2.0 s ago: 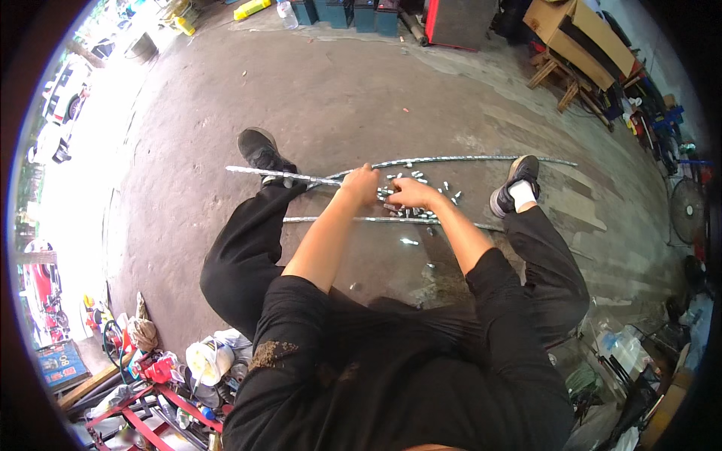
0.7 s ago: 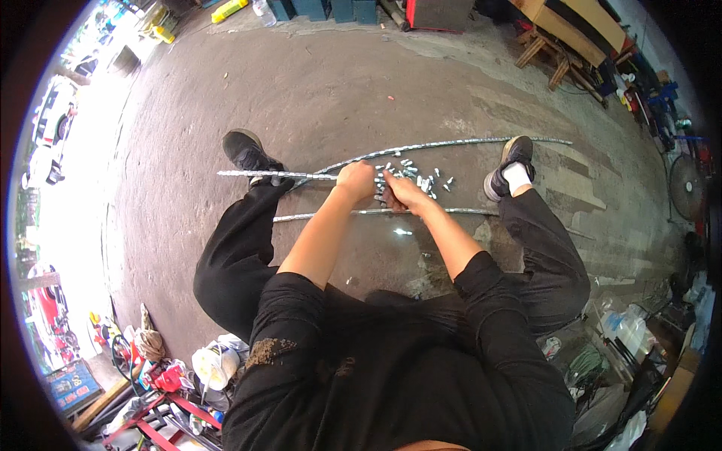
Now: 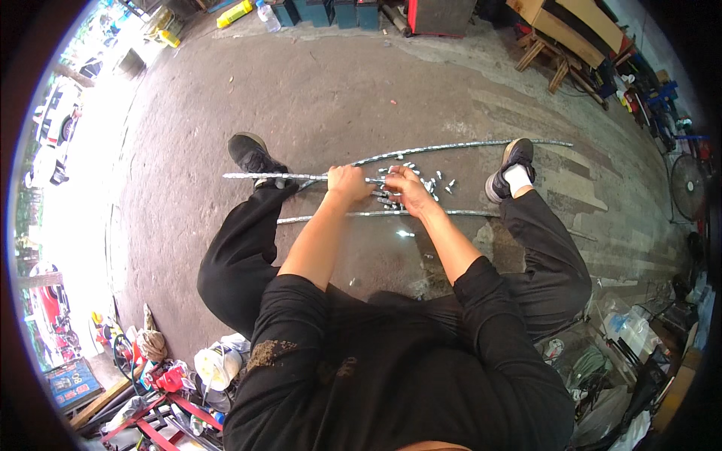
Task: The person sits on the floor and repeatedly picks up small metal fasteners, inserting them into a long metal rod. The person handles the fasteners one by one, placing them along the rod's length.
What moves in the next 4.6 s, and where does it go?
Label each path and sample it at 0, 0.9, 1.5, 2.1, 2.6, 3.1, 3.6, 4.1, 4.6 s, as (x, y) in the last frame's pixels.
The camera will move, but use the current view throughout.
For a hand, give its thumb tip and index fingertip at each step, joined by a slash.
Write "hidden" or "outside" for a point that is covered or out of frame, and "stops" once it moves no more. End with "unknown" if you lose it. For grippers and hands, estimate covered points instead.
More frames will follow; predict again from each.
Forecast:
right hand: (390, 173)/(390, 171) (391, 173)/(390, 178) (387, 176)/(387, 182) (389, 181)/(391, 175) (374, 174)/(374, 181) (380, 188)/(381, 181) (381, 195)/(381, 190) (382, 188)/(383, 186) (382, 171)/(383, 196)

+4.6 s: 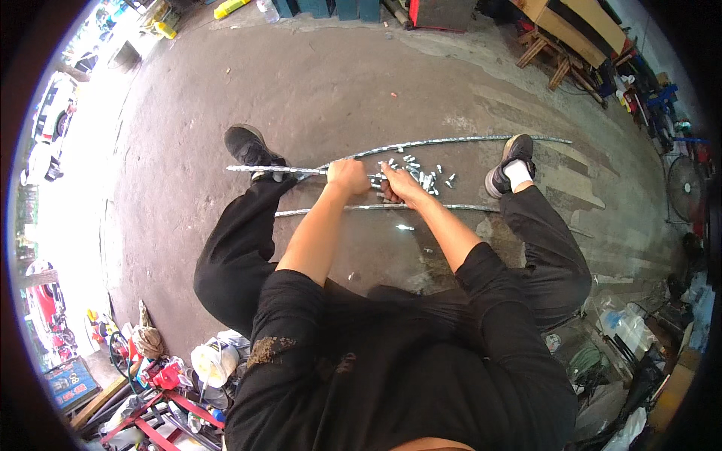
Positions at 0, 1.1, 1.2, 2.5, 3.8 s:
right hand: (382, 165)/(383, 189) (383, 170)/(384, 173) (383, 169)/(382, 177) (379, 186)/(377, 177) (381, 182)/(383, 179)

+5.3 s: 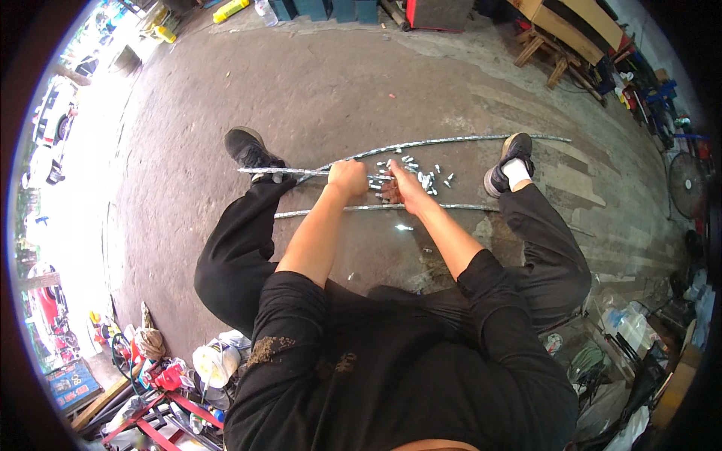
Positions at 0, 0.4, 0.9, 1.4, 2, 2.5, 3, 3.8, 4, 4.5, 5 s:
left hand: (362, 181)/(359, 180) (362, 181)/(359, 180) (363, 182)/(361, 179) (363, 184)/(361, 180) (364, 185)/(361, 181) (374, 185)/(379, 150) (355, 184)/(353, 180) stops
right hand: (388, 168)/(386, 177) (387, 169)/(384, 176) (386, 172)/(385, 177) (384, 176)/(384, 176) (392, 180)/(393, 173) (373, 175)/(371, 178) (374, 190)/(374, 185) (374, 163)/(374, 183) (371, 171)/(370, 168) (374, 172)/(373, 174) (371, 177)/(372, 178)

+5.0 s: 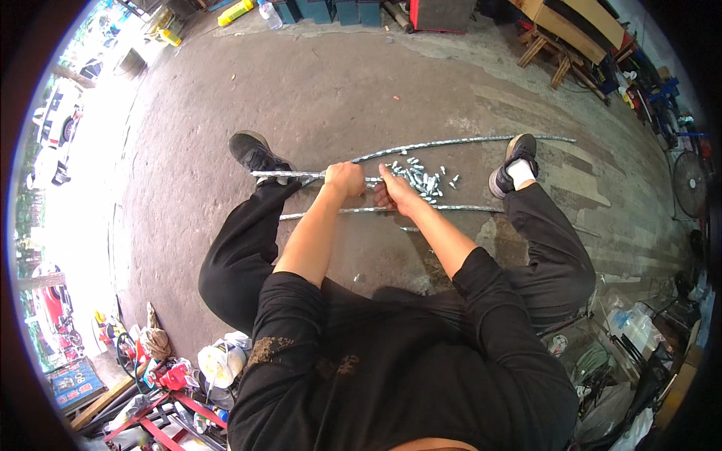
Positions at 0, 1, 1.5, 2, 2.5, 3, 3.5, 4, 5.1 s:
short silver metal rod: (316, 175) (314, 171) (311, 173) (320, 174) (341, 207) (349, 213) (353, 211) (333, 224) (344, 204)
left hand: (358, 187)/(354, 183) (361, 177)/(355, 171) (359, 176)/(357, 167) (381, 168)/(378, 159) (396, 189)/(394, 182) (399, 191)/(399, 189) (399, 191)/(395, 189) (395, 187)/(397, 188) (394, 186)/(391, 181)
right hand: (374, 180)/(374, 181) (375, 169)/(375, 170) (375, 165)/(375, 173) (396, 159)/(393, 168) (397, 172)/(398, 186) (402, 179)/(405, 189) (405, 177)/(410, 190) (406, 181)/(404, 177) (408, 174)/(406, 177)

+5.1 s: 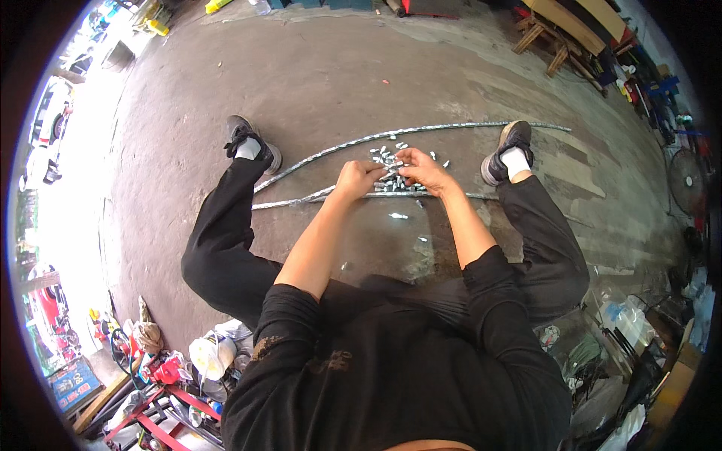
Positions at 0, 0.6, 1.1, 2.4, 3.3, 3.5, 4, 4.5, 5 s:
short silver metal rod: (331, 191) (325, 189) (329, 176) (285, 151) (291, 164) (312, 170) (329, 174) (340, 182) (343, 194)
left hand: (382, 172)/(379, 167) (379, 175)/(374, 169) (389, 163)/(388, 154) (382, 117)/(375, 110) (350, 145)/(349, 141) (369, 150)/(367, 144) (391, 155)/(387, 150) (393, 167)/(393, 157) (391, 182)/(383, 179)
right hand: (397, 159)/(394, 162) (398, 154)/(399, 166) (401, 139)/(407, 156) (407, 115)/(406, 102) (390, 245)/(387, 240) (413, 237)/(412, 234) (402, 209)/(403, 201) (400, 149)/(403, 171) (402, 159)/(407, 180)

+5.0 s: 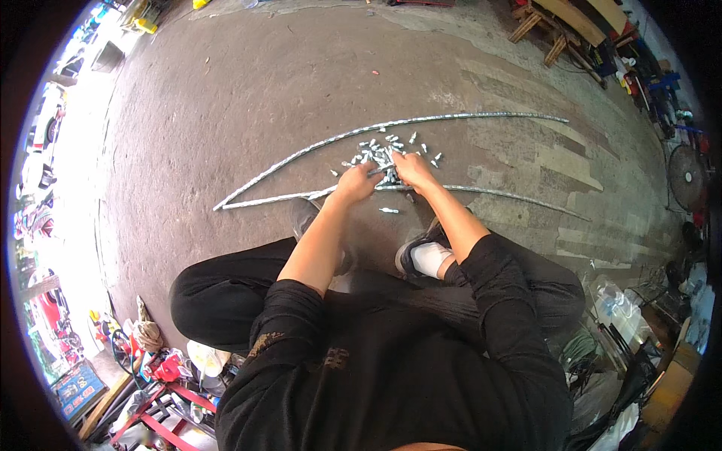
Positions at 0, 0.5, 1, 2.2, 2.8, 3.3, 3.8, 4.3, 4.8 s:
short silver metal rod: (334, 188) (337, 182) (315, 197) (327, 187) (332, 181) (333, 182) (321, 199) (330, 184) (329, 184)
right hand: (394, 153)/(399, 174) (391, 146)/(399, 165) (384, 145)/(390, 157) (387, 157)/(391, 165) (397, 149)/(396, 153) (391, 157)/(394, 159) (401, 172)/(398, 169) (404, 157)/(403, 160) (399, 153)/(398, 158)

